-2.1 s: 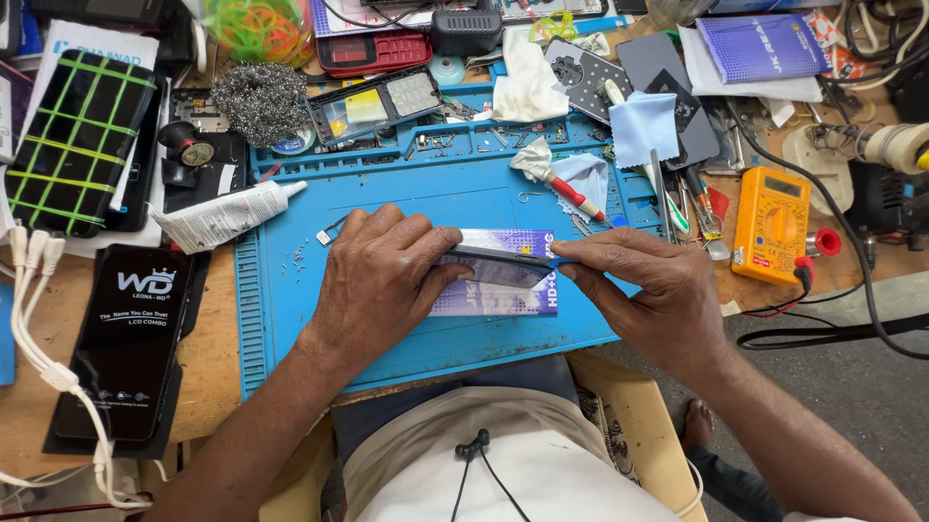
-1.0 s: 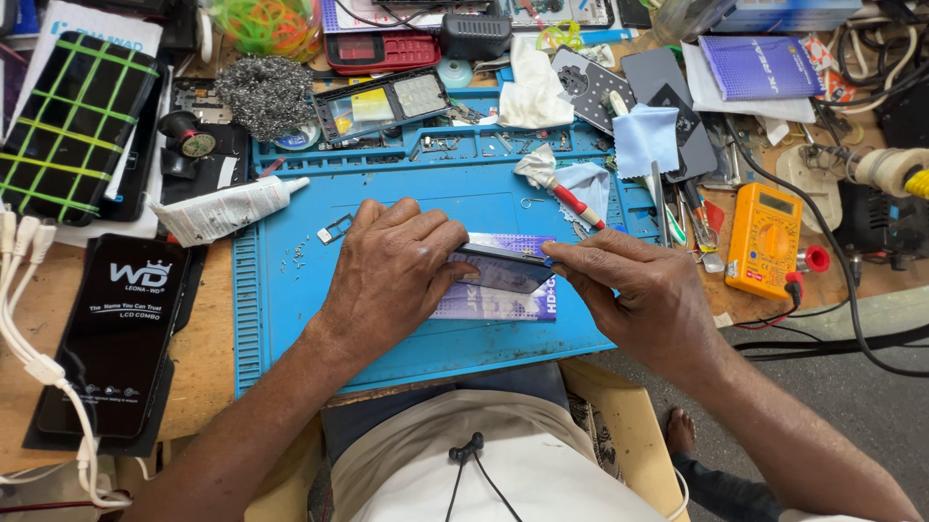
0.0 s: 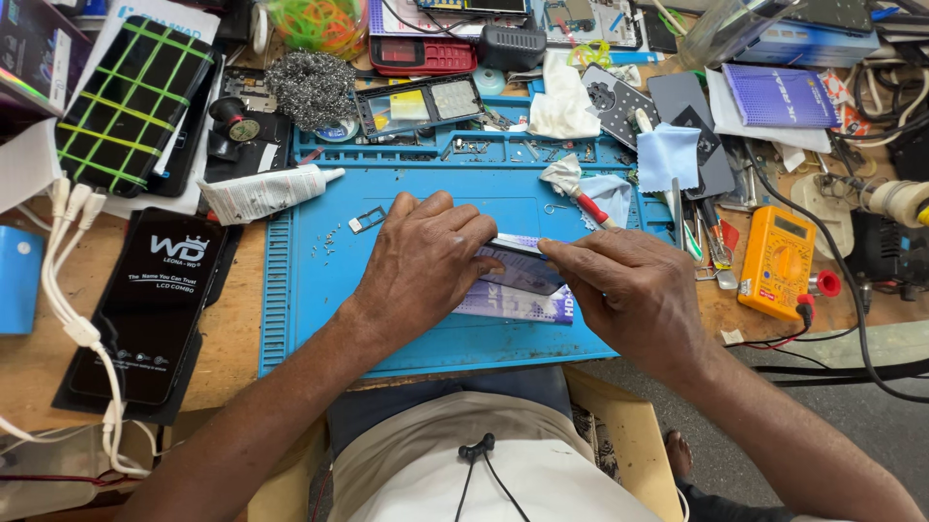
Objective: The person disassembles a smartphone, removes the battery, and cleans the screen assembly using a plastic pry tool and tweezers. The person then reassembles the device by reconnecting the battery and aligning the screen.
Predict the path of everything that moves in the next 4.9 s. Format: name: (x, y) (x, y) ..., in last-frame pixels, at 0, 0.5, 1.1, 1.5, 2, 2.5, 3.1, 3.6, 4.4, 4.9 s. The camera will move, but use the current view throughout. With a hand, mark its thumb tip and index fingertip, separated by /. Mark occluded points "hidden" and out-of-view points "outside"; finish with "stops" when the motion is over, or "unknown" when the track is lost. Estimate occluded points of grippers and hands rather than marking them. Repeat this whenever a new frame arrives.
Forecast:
smartphone with yellow-edged battery: (511, 264) (485, 250) (459, 244) (492, 246) (480, 223) (530, 241) (545, 249) (560, 248) (549, 237) (536, 252)
blue plastic pry pick: hidden hidden hidden hidden (526, 221) (574, 233) (592, 242) (602, 246) (605, 217) (556, 220)
left hand: (497, 272)/(480, 247) (491, 276)/(494, 219) (463, 261)/(454, 250) (454, 243)/(445, 241) (519, 250)/(505, 206) (557, 256)/(539, 229) (572, 266)/(550, 237) (581, 270)/(575, 237) (563, 236)/(563, 207) (563, 232)/(564, 205)
right hand: (561, 271)/(543, 244) (521, 265)/(501, 246) (479, 260)/(459, 237) (433, 249)/(397, 222) (524, 224)/(543, 204) (570, 244)/(588, 223) (589, 244)/(600, 231) (600, 248)/(607, 232) (614, 228)/(616, 205) (573, 231)/(558, 198)

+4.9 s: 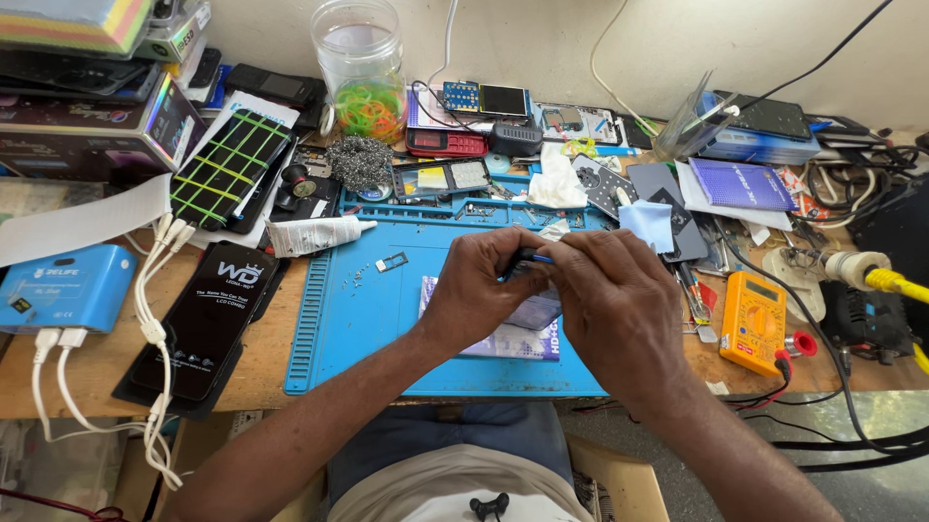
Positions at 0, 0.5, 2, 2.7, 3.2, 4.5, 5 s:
smartphone with yellow-edged battery: (531, 294) (555, 270) (469, 302) (490, 308) (473, 310) (467, 303) (457, 280)
blue plastic pry pick: (543, 260) (631, 238) (548, 302) (503, 298) (506, 306) (442, 297) (489, 276)
left hand: (554, 278)/(555, 256) (555, 284)/(552, 249) (525, 319)/(523, 298) (486, 310)/(487, 295) (463, 316)/(457, 292) (454, 312)/(449, 294) (476, 300)/(470, 272)
right hand: (558, 270)/(544, 241) (618, 239)/(625, 231) (547, 308)/(554, 293) (517, 304)/(513, 291) (507, 311)/(506, 295) (452, 302)/(443, 283) (484, 275)/(485, 263)

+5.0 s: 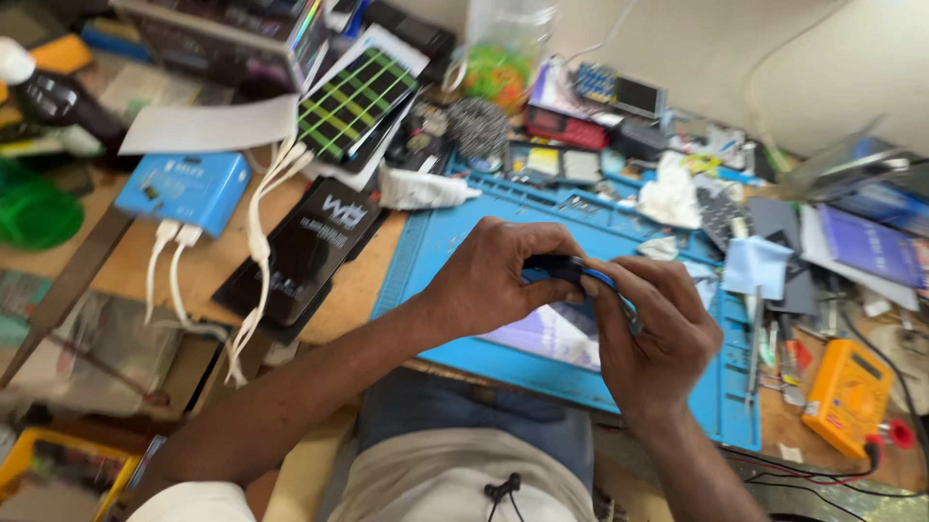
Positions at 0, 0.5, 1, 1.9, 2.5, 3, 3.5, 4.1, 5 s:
smartphone with yellow-edged battery: (555, 273) (643, 304) (669, 323) (658, 315) (674, 307) (547, 288) (544, 309) (542, 300) (565, 324)
black plastic phone midframe: hidden hidden hidden hidden hidden (547, 288) (544, 309) (542, 300) (562, 321)
blue plastic pry pick: (598, 278) (689, 317) (717, 327) (710, 323) (742, 323) (666, 320) (683, 327) stops
left hand: (569, 298)/(570, 268) (648, 317)/(661, 295) (674, 325)/(680, 311) (678, 329)/(692, 300) (699, 331)/(700, 297) (562, 345)/(593, 329) (514, 344)/(588, 270) (535, 343)/(541, 255) (499, 353)/(533, 258)
right hand: (589, 276)/(597, 265) (668, 309)/(688, 300) (694, 317)/(712, 309) (703, 327)/(712, 308) (724, 316)/(741, 308) (650, 326)/(659, 298) (618, 378)/(638, 340) (564, 387)/(587, 335) (568, 376)/(585, 282)

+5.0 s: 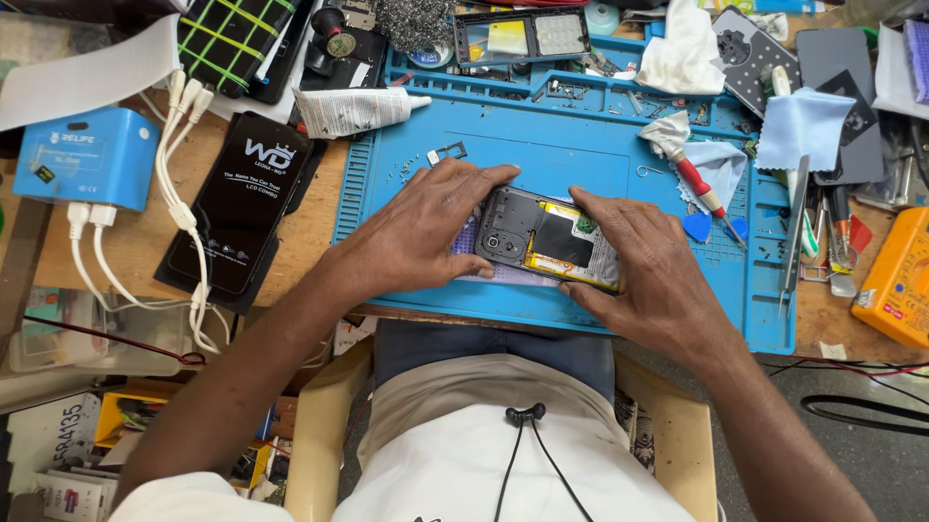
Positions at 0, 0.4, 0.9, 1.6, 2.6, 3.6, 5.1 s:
smartphone with yellow-edged battery: (559, 241) (558, 243) (558, 244) (558, 244) (544, 232) (568, 228) (558, 218)
black plastic phone midframe: (555, 238) (554, 240) (554, 242) (555, 241) (541, 231) (568, 228) (558, 215)
blue plastic pry pick: (697, 228) (697, 228) (697, 228) (697, 228) hidden (667, 217) (564, 197)
left hand: (488, 283)/(512, 169) (483, 273)/(508, 185) (489, 271)/(506, 199) (477, 274)/(522, 184) (501, 202)/(506, 191) (518, 223)/(527, 205) (532, 215)/(535, 194)
right hand: (569, 296)/(577, 187) (589, 301)/(588, 196) (589, 294)/(587, 228) (590, 302)/(586, 205) (606, 294)/(632, 195) (673, 223)/(671, 183) (573, 203)/(561, 172)

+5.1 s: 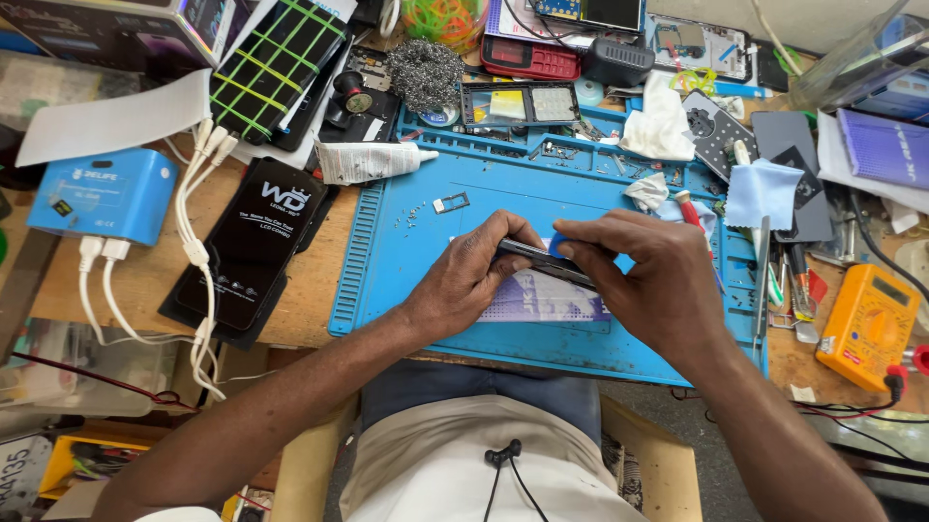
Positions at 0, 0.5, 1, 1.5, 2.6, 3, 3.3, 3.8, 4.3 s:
smartphone with yellow-edged battery: (552, 264) (553, 263) (558, 265) (563, 264) (524, 249) (558, 257) (552, 266) stops
black plastic phone midframe: (552, 261) (553, 260) (558, 262) (563, 261) (521, 246) (554, 254) (550, 264) (553, 269) (552, 241)
blue plastic pry pick: (559, 245) (551, 243) (564, 243) (572, 249) (511, 230) (662, 294) (664, 294) (668, 295) (672, 296)
left hand: (528, 261)/(530, 241) (527, 258)/(529, 240) (528, 256)/(528, 239) (526, 254)/(525, 239) (520, 253)/(512, 231) (515, 244)/(514, 207) (489, 322)/(502, 220) (487, 319)/(502, 229) (491, 299)/(490, 210)
right hand: (566, 251)/(556, 223) (557, 249)/(553, 227) (568, 249)/(561, 223) (582, 257)/(573, 233) (524, 236)/(517, 213) (661, 289)/(658, 265) (604, 335)/(615, 241) (605, 323)/(590, 230) (622, 290)/(654, 206)

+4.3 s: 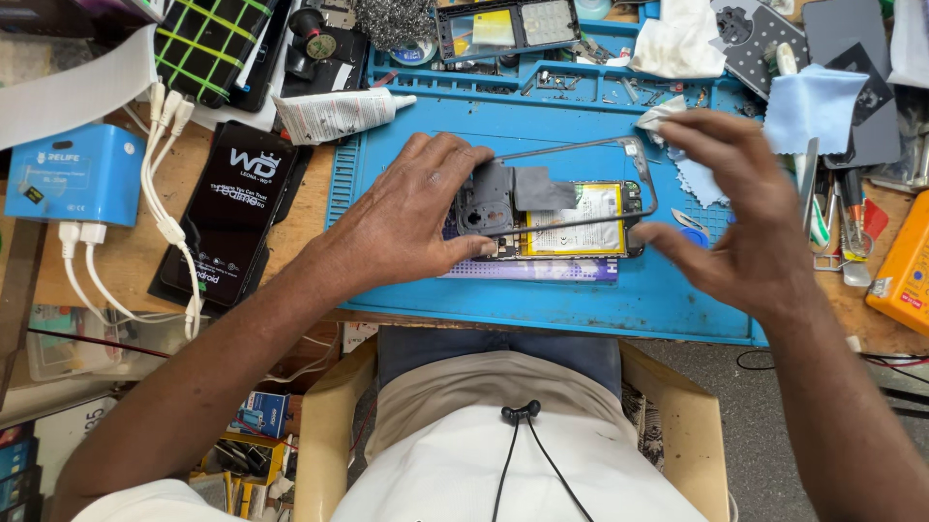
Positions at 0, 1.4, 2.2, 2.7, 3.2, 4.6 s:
black plastic phone midframe: (552, 188) (534, 192) (546, 191) (545, 191) (549, 193) (495, 119)
long metal tweezers: (809, 186) hidden hidden (576, 358) (557, 340) hidden
left hand: (490, 256)/(483, 158) (469, 221)/(452, 142) (495, 273)/(502, 262) (496, 274)/(497, 255) (492, 272)/(498, 256) (466, 74)/(468, 78)
right hand: (634, 239)/(668, 138) (798, 254)/(815, 227) unknown

